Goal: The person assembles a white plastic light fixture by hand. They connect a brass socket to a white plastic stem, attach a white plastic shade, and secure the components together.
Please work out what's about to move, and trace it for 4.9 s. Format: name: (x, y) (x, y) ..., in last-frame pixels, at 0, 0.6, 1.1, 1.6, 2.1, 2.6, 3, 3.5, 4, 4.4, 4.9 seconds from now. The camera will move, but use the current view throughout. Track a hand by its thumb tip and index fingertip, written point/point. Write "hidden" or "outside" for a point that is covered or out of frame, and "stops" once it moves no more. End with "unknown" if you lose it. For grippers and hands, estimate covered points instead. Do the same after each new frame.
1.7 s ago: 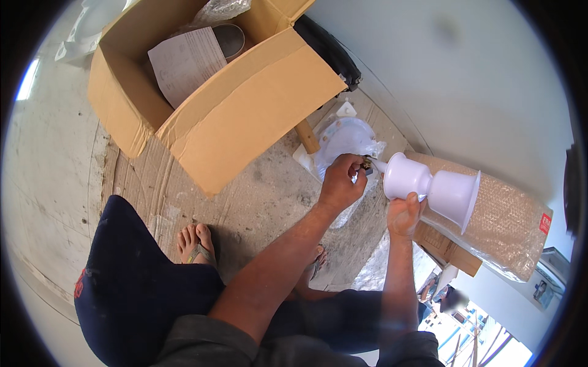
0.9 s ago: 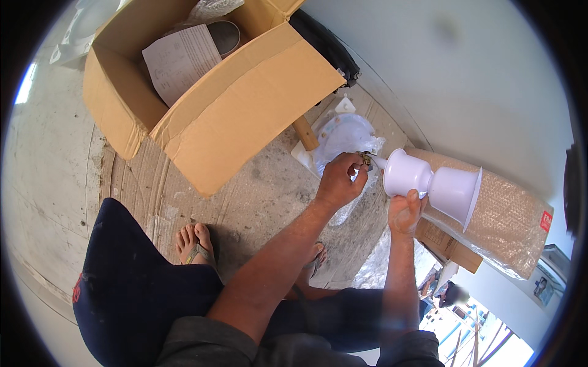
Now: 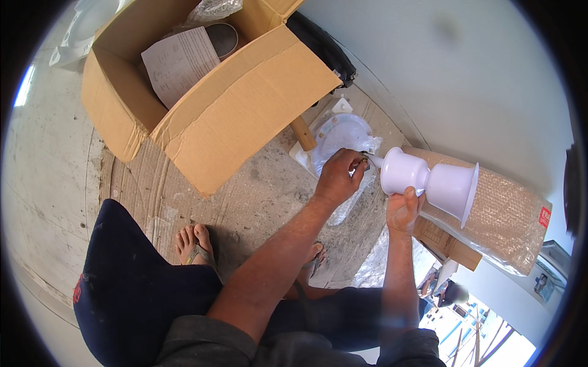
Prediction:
white stem with bell-shaped shades and brass fitting: (428, 182) (428, 182) (428, 182) (427, 181) (426, 180) (414, 174) (399, 166) (392, 163) (381, 160) (388, 162) (413, 166)
left hand: (363, 166)/(360, 159) (365, 166)/(359, 158) (363, 166)/(358, 161) (364, 164)/(357, 163) (363, 163)/(360, 158) (367, 162)/(366, 154) (360, 158)/(360, 149) (335, 138)/(340, 133) (332, 133)/(333, 126) (353, 171)/(362, 139) (362, 172)/(366, 138)
right hand: (407, 190)/(415, 164) (407, 190)/(414, 165) (407, 189)/(416, 165) (405, 189)/(417, 165) (405, 188)/(418, 165) (391, 181)/(405, 161) (376, 176)/(390, 157) (359, 169)/(375, 155) (348, 166)/(366, 154) (361, 172)/(382, 155) (410, 189)/(434, 169)

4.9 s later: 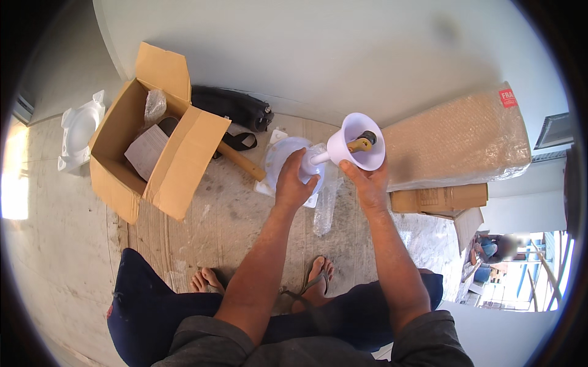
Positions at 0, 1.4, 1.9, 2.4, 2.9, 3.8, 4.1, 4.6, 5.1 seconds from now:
white stem with bell-shaped shades and brass fitting: (347, 147) (346, 138) (348, 138) (348, 138) (350, 139) (354, 143) (356, 140) (361, 139) (352, 142)
left hand: (317, 178)/(304, 149) (319, 174)/(307, 146) (291, 175)/(283, 148) (277, 143)/(275, 130) (261, 74)/(258, 67) (258, 87)/(255, 82) (250, 88)/(247, 82) (258, 89)/(256, 84) (258, 90)/(254, 84)
right hand: (341, 163)/(361, 137) (344, 152)/(359, 131) (341, 153)/(358, 131) (341, 153)/(358, 129) (342, 156)/(361, 128) (347, 155)/(363, 133) (348, 155)/(365, 131) (350, 157)/(372, 130) (342, 159)/(364, 133)

